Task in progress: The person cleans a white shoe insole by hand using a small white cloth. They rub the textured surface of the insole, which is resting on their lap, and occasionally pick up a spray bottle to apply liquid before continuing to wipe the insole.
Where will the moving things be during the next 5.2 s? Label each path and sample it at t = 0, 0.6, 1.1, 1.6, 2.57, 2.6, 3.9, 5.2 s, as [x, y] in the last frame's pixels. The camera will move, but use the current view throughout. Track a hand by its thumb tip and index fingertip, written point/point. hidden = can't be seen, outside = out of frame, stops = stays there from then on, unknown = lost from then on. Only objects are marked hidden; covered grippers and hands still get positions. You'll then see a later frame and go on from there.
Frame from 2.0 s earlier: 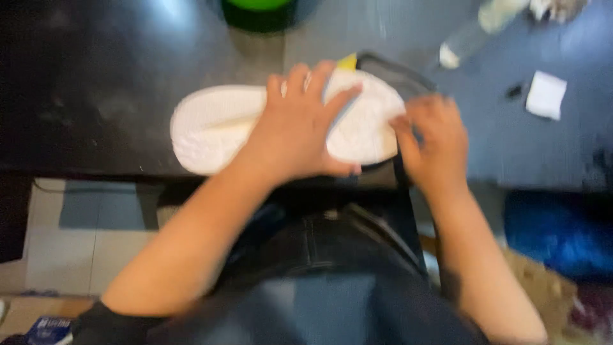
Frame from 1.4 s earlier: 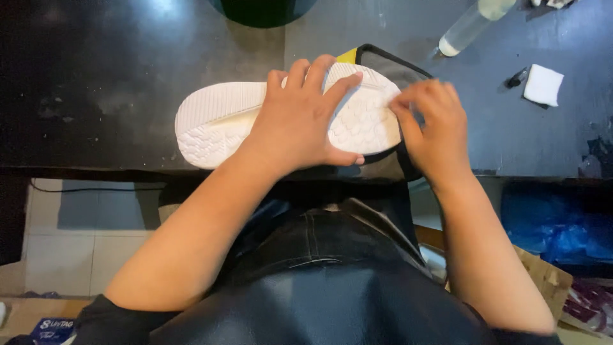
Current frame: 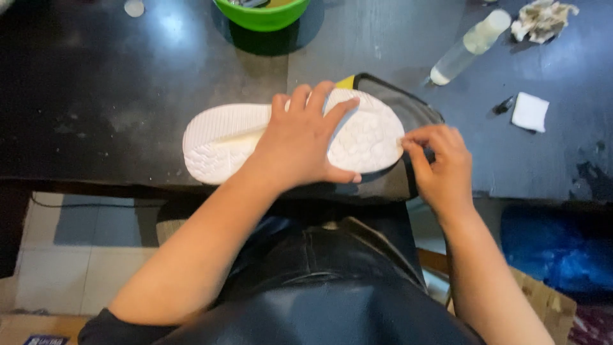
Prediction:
small white cloth wad: [400, 143] [383, 98] [395, 111] [405, 133] [398, 139] [395, 146] [376, 161] [379, 154]
right hand: [409, 142]/[406, 143] [391, 96]/[389, 99] [402, 111]/[400, 114] [413, 133]/[412, 135] [405, 141]/[401, 140] [402, 144]/[397, 141] [388, 165]/[382, 159] [390, 157]/[382, 152]

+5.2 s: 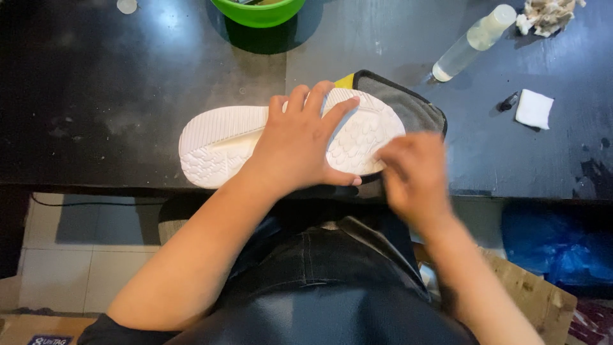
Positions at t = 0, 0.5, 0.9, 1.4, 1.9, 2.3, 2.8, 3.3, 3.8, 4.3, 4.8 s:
small white cloth wad: [377, 158] [398, 148] [385, 155] [396, 136] [365, 162] [373, 154] [393, 136] [393, 137] [388, 149] [388, 153] [385, 147]
left hand: [355, 185]/[352, 99] [357, 184]/[352, 99] [356, 184]/[352, 99] [357, 182]/[351, 98] [358, 182]/[351, 98] [354, 184]/[353, 99] [394, 150]/[388, 138] [385, 137]/[391, 125] [382, 156]/[386, 139] [372, 156]/[391, 125] [369, 140]/[370, 135]
right hand: [388, 161]/[381, 156] [406, 144]/[403, 146] [398, 159]/[391, 154] [405, 139]/[400, 134] [374, 158]/[372, 160] [383, 158]/[375, 156] [397, 146]/[406, 142] [398, 155]/[415, 137] [403, 163]/[430, 142] [389, 168]/[403, 148] [399, 154]/[403, 147]

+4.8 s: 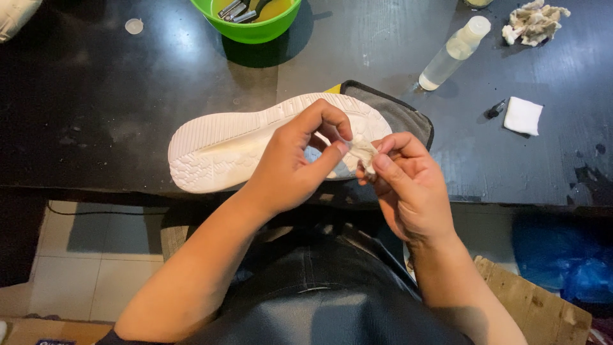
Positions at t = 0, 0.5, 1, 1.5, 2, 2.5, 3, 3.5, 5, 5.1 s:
small white cloth wad: [362, 152] [364, 158] [364, 155] [366, 159] [374, 147] [384, 157] [392, 147] [357, 176] [386, 150] [382, 154]
left hand: [344, 145]/[344, 140] [353, 158]/[364, 142] [355, 153]/[358, 146] [358, 158]/[359, 152] [370, 148]/[377, 152] [347, 192]/[354, 124] stops
right hand: [378, 159]/[382, 152] [375, 166]/[383, 142] [363, 167]/[379, 153] [379, 157]/[393, 140] [372, 155]/[376, 149] [386, 156]/[387, 156] [404, 146]/[400, 147] [362, 175]/[360, 174] [392, 149]/[391, 153] [388, 153]/[388, 155]

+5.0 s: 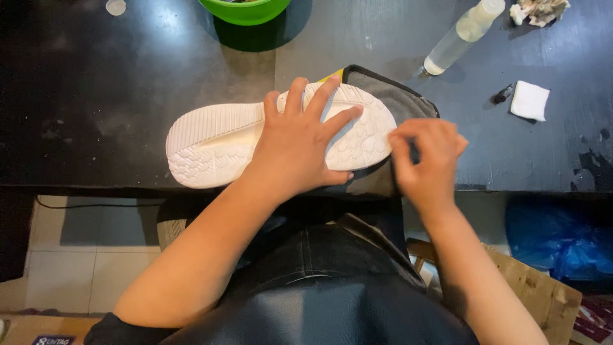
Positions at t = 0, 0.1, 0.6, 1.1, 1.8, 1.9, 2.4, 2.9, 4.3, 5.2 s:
small white cloth wad: [389, 137] [385, 142] [386, 143] [360, 156] [388, 130] [366, 149] [390, 128] [360, 154] [355, 156] [370, 135]
right hand: [396, 136]/[395, 140] [391, 140]/[392, 142] [391, 140]/[390, 144] [364, 152]/[362, 156] [394, 130]/[393, 132] [373, 149]/[368, 152] [397, 127]/[393, 131] [368, 153]/[366, 158] [361, 153]/[359, 160] [373, 139]/[373, 136]

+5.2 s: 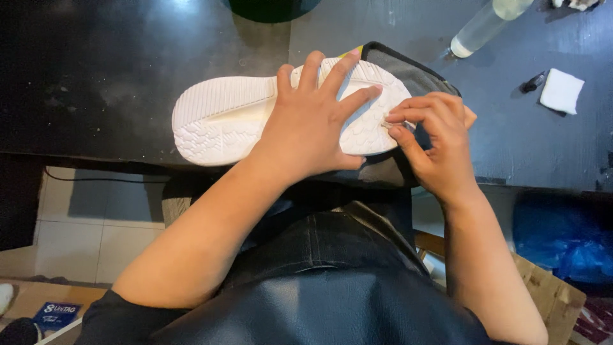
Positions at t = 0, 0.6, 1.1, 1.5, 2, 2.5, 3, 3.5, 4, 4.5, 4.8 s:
small white cloth wad: [388, 121] [381, 130] [385, 146] [390, 141] [385, 141] [404, 116] [379, 135] [386, 154] [389, 146] [402, 138] [405, 120]
right hand: [391, 126]/[391, 122] [387, 128]/[384, 135] [393, 142]/[389, 149] [397, 138]/[393, 140] [394, 139]/[388, 144] [413, 120]/[405, 118] [386, 134]/[382, 135] [394, 158]/[388, 159] [395, 144]/[390, 147] [410, 134]/[409, 139] [411, 122]/[407, 121]

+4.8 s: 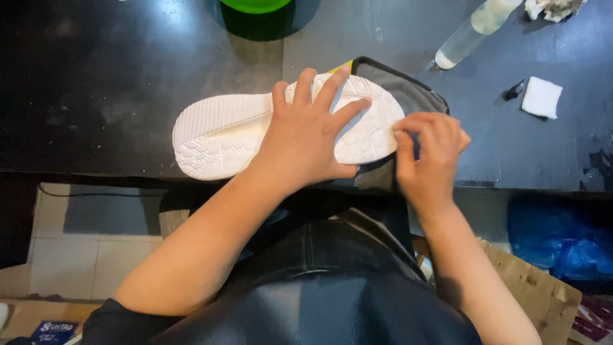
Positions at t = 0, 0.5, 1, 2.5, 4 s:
small white cloth wad: [395, 129] [384, 113] [377, 103] [409, 120] [403, 121]
right hand: [400, 130]/[396, 130] [392, 113]/[388, 119] [384, 107]/[381, 108] [416, 122]/[416, 122] [408, 121]/[406, 121]

